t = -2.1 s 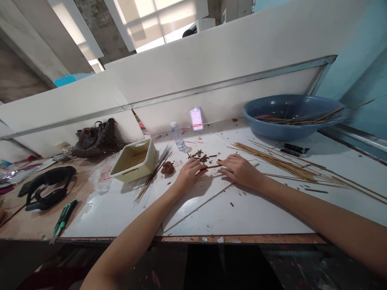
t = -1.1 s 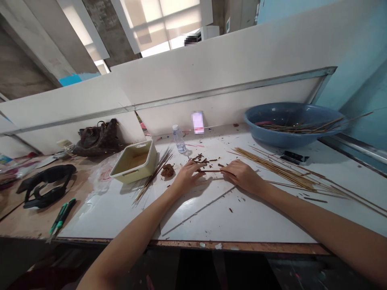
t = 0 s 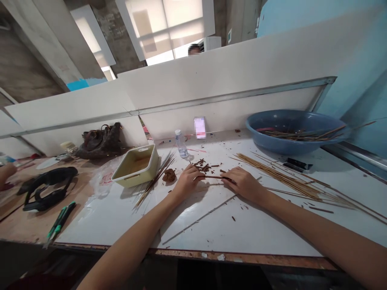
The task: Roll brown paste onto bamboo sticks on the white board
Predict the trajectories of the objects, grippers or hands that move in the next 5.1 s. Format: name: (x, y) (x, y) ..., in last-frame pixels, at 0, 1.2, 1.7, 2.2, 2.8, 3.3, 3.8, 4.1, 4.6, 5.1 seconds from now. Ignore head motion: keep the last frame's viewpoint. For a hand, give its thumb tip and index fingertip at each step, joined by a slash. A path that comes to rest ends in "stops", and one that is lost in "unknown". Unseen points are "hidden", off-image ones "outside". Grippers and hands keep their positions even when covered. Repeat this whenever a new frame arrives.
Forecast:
paste-coated bamboo stick: (213, 177) (214, 175) (215, 174) (216, 182) (216, 182) (216, 183) (215, 183) (215, 188) (215, 187) (214, 184)
left hand: (205, 176)/(205, 177) (202, 174)/(204, 168) (200, 175)/(204, 166) (215, 191)/(217, 179) (216, 197)/(215, 180) (216, 194)/(214, 179) (214, 194)/(213, 178) (215, 200)/(212, 184) (214, 197)/(210, 182) (211, 193)/(208, 180)
right hand: (223, 180)/(219, 178) (226, 176)/(219, 168) (227, 176)/(220, 169) (219, 185)/(215, 181) (213, 201)/(213, 179) (214, 195)/(213, 178) (214, 193)/(212, 177) (216, 205)/(214, 185) (215, 202)/(214, 183) (215, 196)/(215, 180)

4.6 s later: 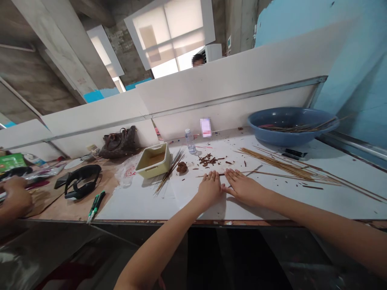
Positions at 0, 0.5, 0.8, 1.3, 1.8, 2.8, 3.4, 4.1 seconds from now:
left hand: (221, 182)/(217, 171) (219, 179)/(215, 169) (219, 184)/(215, 172) (220, 183)/(214, 172) (219, 188)/(215, 176) (225, 191)/(222, 173) (224, 187)/(219, 172) (222, 185)/(219, 171)

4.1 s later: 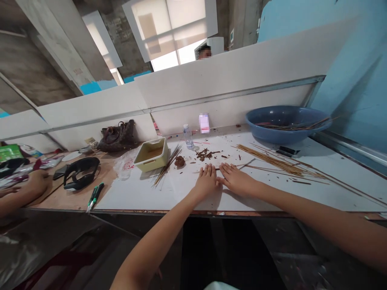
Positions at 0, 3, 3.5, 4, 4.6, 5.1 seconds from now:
right hand: (217, 180)/(216, 167) (225, 181)/(218, 167) (224, 180)/(219, 166) (225, 181)/(219, 166) (224, 180)/(217, 169) (215, 184)/(213, 170)

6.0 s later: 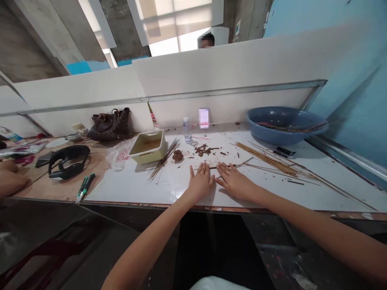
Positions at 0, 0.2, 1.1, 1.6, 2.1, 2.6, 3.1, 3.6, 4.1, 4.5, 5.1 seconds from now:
left hand: (213, 174)/(209, 164) (212, 172)/(208, 161) (211, 174)/(205, 163) (209, 173)/(204, 163) (209, 169)/(204, 160) (206, 170)/(202, 161) (215, 174)/(215, 162) (216, 174)/(212, 163) (215, 168)/(211, 160) (217, 172)/(211, 163) (215, 168)/(210, 161)
right hand: (216, 179)/(214, 166) (213, 175)/(213, 164) (214, 180)/(213, 166) (217, 179)/(212, 168) (214, 176)/(212, 162) (213, 176)/(213, 164) (214, 178)/(212, 164) (220, 177)/(219, 163) (219, 173)/(220, 160) stops

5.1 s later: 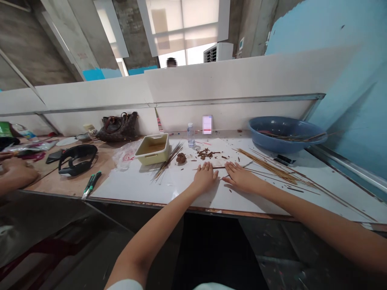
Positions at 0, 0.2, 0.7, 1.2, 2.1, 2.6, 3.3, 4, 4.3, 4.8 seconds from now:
left hand: (217, 173)/(212, 165) (215, 168)/(212, 161) (222, 164)/(221, 164) (222, 169)/(221, 170) (222, 168)/(223, 169) stops
right hand: (223, 180)/(223, 167) (223, 171)/(220, 164) (231, 164)/(227, 165) (226, 168)/(223, 167) stops

